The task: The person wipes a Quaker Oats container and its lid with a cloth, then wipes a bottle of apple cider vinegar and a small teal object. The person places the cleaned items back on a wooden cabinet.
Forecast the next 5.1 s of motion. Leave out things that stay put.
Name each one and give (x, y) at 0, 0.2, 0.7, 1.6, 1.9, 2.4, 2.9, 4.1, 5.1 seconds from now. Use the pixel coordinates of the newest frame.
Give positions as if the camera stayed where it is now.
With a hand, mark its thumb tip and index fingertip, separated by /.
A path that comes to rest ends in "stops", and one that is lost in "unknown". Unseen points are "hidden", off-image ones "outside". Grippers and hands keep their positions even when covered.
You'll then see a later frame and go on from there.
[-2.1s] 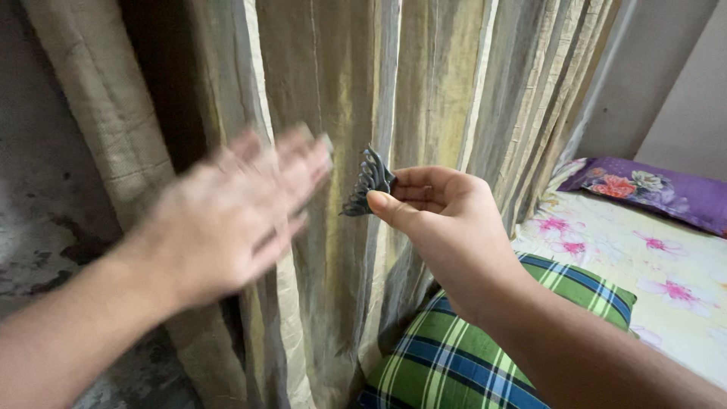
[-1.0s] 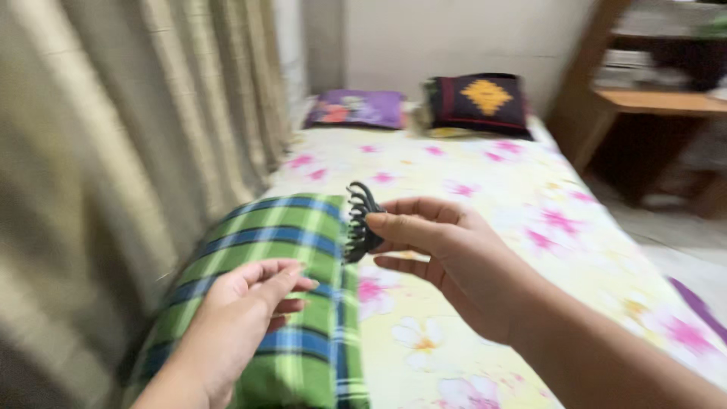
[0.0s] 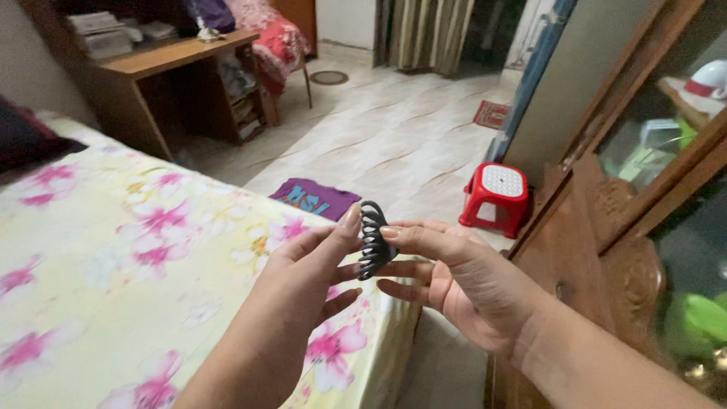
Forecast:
dark gray claw hair clip: (375, 241) (440, 164) (523, 93) (497, 45) (471, 47) (399, 30) (308, 21) (176, 1) outside
left hand: (349, 218)/(373, 244) (435, 150)/(433, 170) (517, 91)/(515, 109) (495, 43)/(493, 58) (466, 44)/(463, 62) (393, 30)/(392, 45) (306, 19)/(308, 31) (173, 4)/(178, 13) outside/(136, 4)
right hand: (395, 230)/(377, 231) (457, 156)/(440, 163) (537, 86)/(523, 94) (504, 40)/(495, 48) (479, 39)/(470, 47) (406, 22)/(399, 29) (312, 17)/(308, 22) outside outside

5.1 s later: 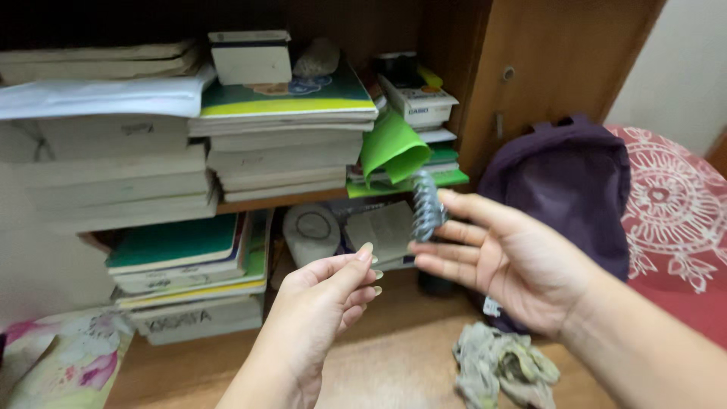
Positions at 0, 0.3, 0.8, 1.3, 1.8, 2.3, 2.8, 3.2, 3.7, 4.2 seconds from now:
dark gray claw hair clip: (427, 208) (458, 92) (417, 73) (402, 76) (408, 73) (410, 64) stops
left hand: (368, 244)/(376, 264) (378, 186)/(384, 207) (369, 151)/(374, 168) (349, 134)/(355, 150) (349, 135)/(356, 153) (374, 133)/(378, 146) (528, 86)/(528, 42) (582, 77)/(580, 30) outside outside
right hand: (456, 196)/(430, 204) (475, 73)/(459, 88) (425, 69)/(421, 76) (407, 65)/(419, 74) (404, 64)/(424, 78) (416, 61)/(417, 58) (511, 52)/(448, 67) outside/(589, 26) outside outside

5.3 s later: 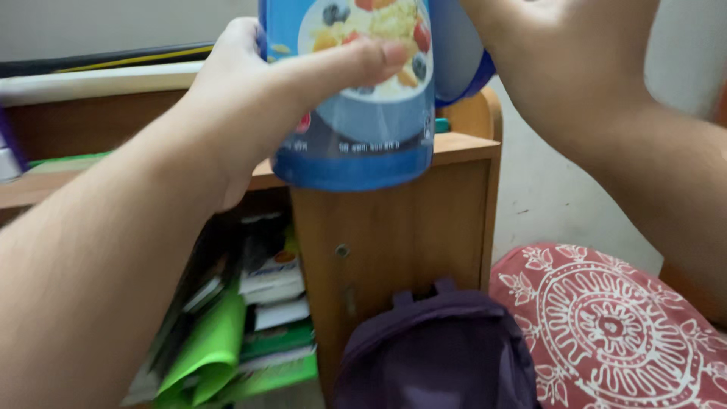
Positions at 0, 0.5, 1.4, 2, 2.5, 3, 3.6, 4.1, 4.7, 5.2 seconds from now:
blue Quaker Oats container: (350, 45) outside outside outside outside outside outside outside outside outside
blue lid with white liner: (460, 48) outside outside outside outside outside outside outside outside outside
left hand: (388, 68)/(362, 54) outside outside outside outside outside outside outside outside outside
right hand: outside/(494, 10) outside outside outside outside outside outside outside outside outside

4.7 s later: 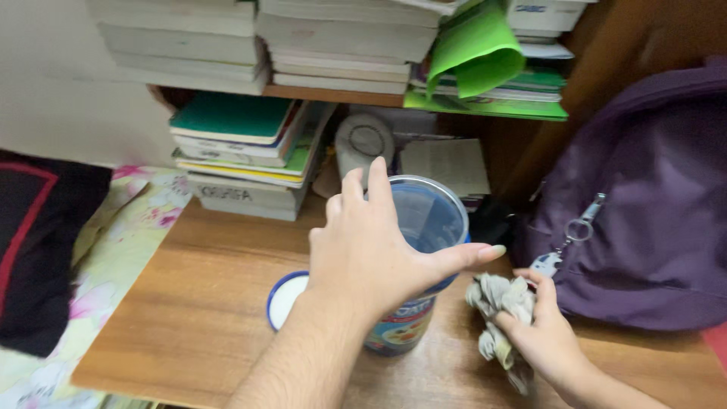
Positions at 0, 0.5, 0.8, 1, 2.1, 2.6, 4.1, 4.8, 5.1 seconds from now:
blue Quaker Oats container: (413, 267) (425, 272) (362, 233) (357, 255) (316, 225) (304, 194) (434, 297) (448, 294) (432, 281)
crumpled gray-beige cloth: (503, 322) (475, 202) (431, 218) (459, 254) (577, 223) outside (424, 207) (505, 207) (474, 212)
left hand: (490, 259)/(372, 153) (404, 178)/(348, 189) (338, 146)/(318, 179) (304, 157)/(278, 180) (148, 178)/(203, 161) (117, 175)/(179, 157) (444, 319)/(417, 197) (462, 320)/(425, 206) (460, 266)/(440, 251)
right hand: (500, 312)/(515, 276) (467, 213)/(477, 169) (421, 251)/(433, 204) (448, 259)/(458, 231) (598, 173)/(586, 181) outside (432, 247)/(428, 179) (476, 198)/(449, 170) (499, 182)/(453, 188)

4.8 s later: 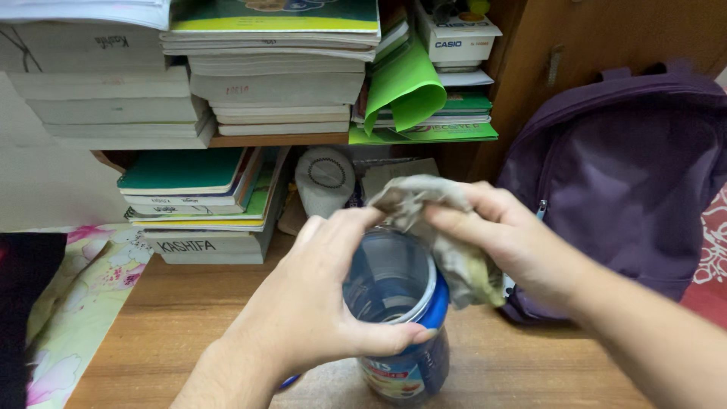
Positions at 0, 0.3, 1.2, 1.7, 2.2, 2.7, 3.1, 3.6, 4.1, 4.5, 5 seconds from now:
blue Quaker Oats container: (395, 315) (385, 304) (339, 328) (318, 313) (315, 310) (326, 320) (339, 336) (394, 359) (394, 339) (401, 286) (418, 307)
crumpled gray-beige cloth: (443, 227) (425, 232) (364, 271) (368, 305) (337, 293) (391, 306) (402, 325) (307, 284) (459, 336) (498, 329) (495, 345)
left hand: (417, 336)/(379, 232) (415, 284)/(398, 272) (278, 240)/(290, 259) (259, 280)/(285, 301) (265, 314)/(286, 288) (273, 338)/(289, 315) (279, 263)/(291, 288) (309, 313)/(327, 304) (360, 305)/(359, 296) (414, 270)/(397, 268) (415, 322)/(341, 237)
right hand: (421, 221)/(398, 196) (445, 201)/(409, 209) (355, 256)/(365, 227) (354, 335)/(357, 288) (334, 305)/(336, 255) (387, 306)/(391, 274) (399, 319)/(404, 284) (315, 277)/(316, 241) (439, 293)/(422, 298) (503, 286)/(479, 298) (504, 285)/(478, 295)

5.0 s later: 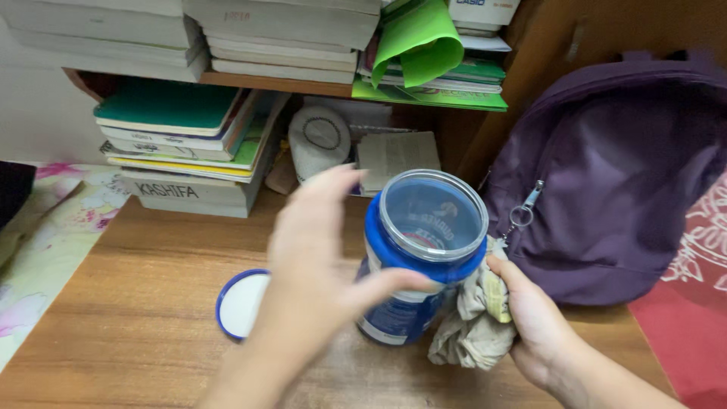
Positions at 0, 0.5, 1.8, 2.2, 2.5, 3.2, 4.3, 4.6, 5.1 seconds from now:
blue lid with white liner: (244, 304) (252, 311) outside outside outside outside (121, 350) (153, 338) (181, 302)
crumpled gray-beige cloth: (475, 316) (431, 400) (171, 259) (33, 307) (184, 256) (31, 228) (242, 369) (222, 337) (331, 396)
left hand: (407, 281)/(337, 188) (285, 338)/(241, 276) outside/(119, 234) (41, 262)/(161, 248) outside/(132, 222) (34, 221)/(136, 215) (129, 264)/(197, 221) (192, 276)/(192, 237) (147, 238)/(170, 246)
right hand: (490, 259)/(463, 267) (467, 335)/(439, 343) (137, 258)/(166, 205) outside/(10, 234) (160, 230)/(195, 198) outside/(58, 173) (222, 276)/(202, 302) (200, 270)/(217, 242) (351, 397)/(329, 341)

